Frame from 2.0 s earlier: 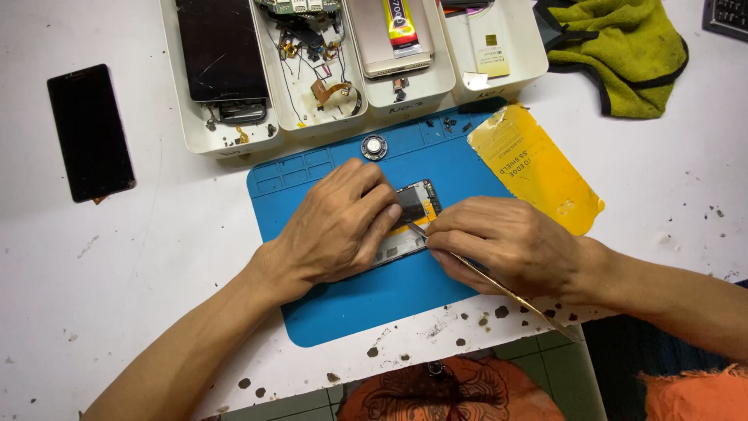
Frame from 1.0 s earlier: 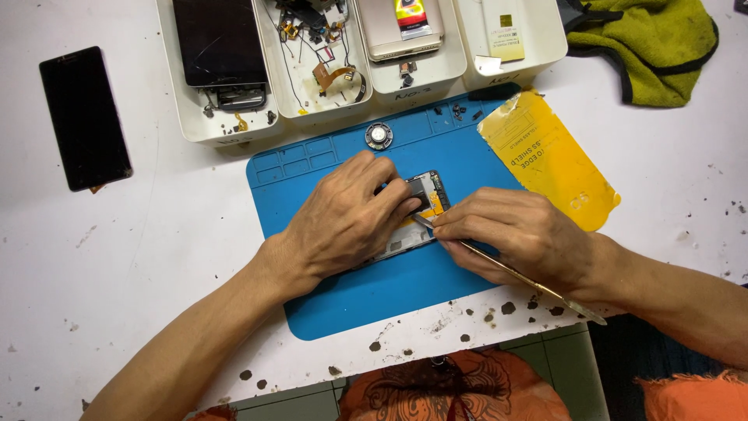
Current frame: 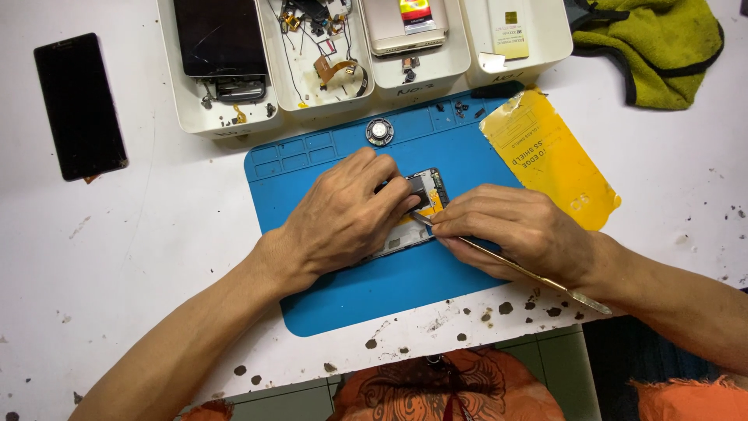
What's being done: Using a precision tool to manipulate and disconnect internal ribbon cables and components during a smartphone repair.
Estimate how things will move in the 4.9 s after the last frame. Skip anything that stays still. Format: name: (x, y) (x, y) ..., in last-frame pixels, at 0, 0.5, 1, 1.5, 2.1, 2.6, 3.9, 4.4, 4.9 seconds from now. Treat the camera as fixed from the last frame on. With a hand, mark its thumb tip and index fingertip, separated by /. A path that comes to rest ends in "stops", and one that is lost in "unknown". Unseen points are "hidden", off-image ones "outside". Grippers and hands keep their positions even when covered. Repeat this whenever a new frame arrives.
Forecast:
left hand: (416, 192)/(398, 200) (415, 192)/(399, 200) (413, 192)/(398, 200) (411, 190)/(396, 201) (411, 189)/(397, 202) (412, 189)/(395, 204) (414, 188)/(397, 206) (417, 200)/(401, 198) (404, 226)/(387, 210)

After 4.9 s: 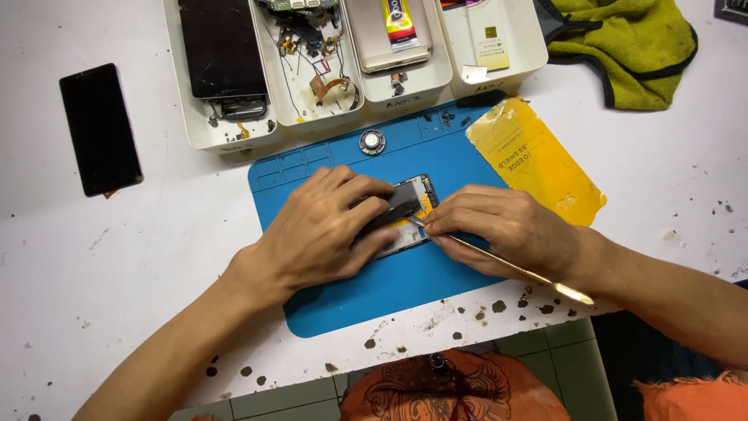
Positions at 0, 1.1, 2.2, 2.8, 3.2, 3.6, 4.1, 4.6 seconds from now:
metal pry tool: (501, 261) (500, 256) (497, 241) (493, 241) (495, 249) (492, 246) (487, 270) (484, 259)
left hand: (398, 229)/(382, 215) (390, 212)/(376, 221) (383, 211)/(369, 223) (382, 211)/(369, 223) (383, 229)/(374, 214) (370, 232)/(361, 221) (369, 218)/(357, 225) (367, 217)/(357, 229)
right hand: (433, 232)/(429, 235) (433, 235)/(426, 237) (432, 233)/(425, 236) (425, 232)/(422, 237) (430, 238)/(420, 242) (431, 233)/(420, 240) (419, 250)/(408, 254) (418, 240)/(410, 244)

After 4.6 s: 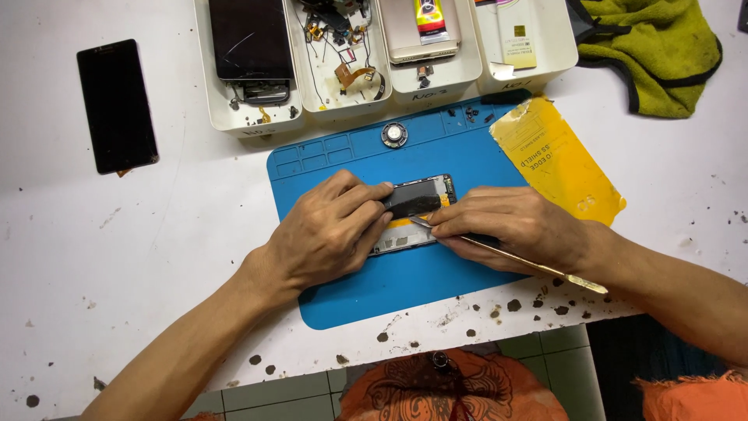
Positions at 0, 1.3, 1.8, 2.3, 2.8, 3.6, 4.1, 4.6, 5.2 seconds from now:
metal pry tool: (508, 255) (502, 269) (500, 264) (502, 264) (502, 262) (501, 263) (499, 260) stops
left hand: (388, 209)/(377, 220) (399, 203)/(386, 212) (399, 200)/(384, 214) (399, 200)/(384, 216) (399, 200)/(384, 217) (399, 202)/(383, 217) (404, 210)/(385, 214) (387, 223)/(374, 217) (383, 205)/(373, 215)

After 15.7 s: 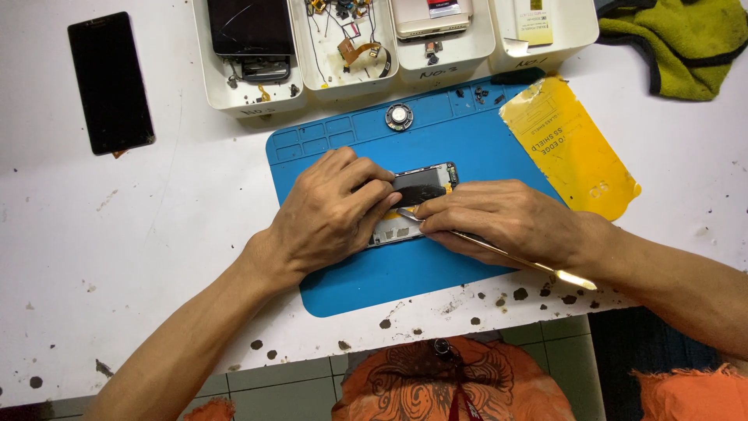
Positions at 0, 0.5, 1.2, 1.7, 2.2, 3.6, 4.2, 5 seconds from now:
metal pry tool: (497, 250) (501, 251) (512, 254) (586, 201) (510, 194) (455, 193) stops
left hand: (395, 187)/(384, 197) (394, 189)/(382, 202) (390, 187)/(383, 199) (393, 182)/(406, 175) (390, 183)/(400, 188) (348, 203)/(352, 203) (354, 213)/(356, 220) (359, 253)/(359, 178)
right hand: (433, 227)/(425, 234) (433, 226)/(427, 230) (438, 226)/(442, 229) (543, 205)/(458, 157) (436, 172)/(430, 160) (417, 183)/(414, 177) (414, 190)/(417, 178) (416, 194)/(412, 175)

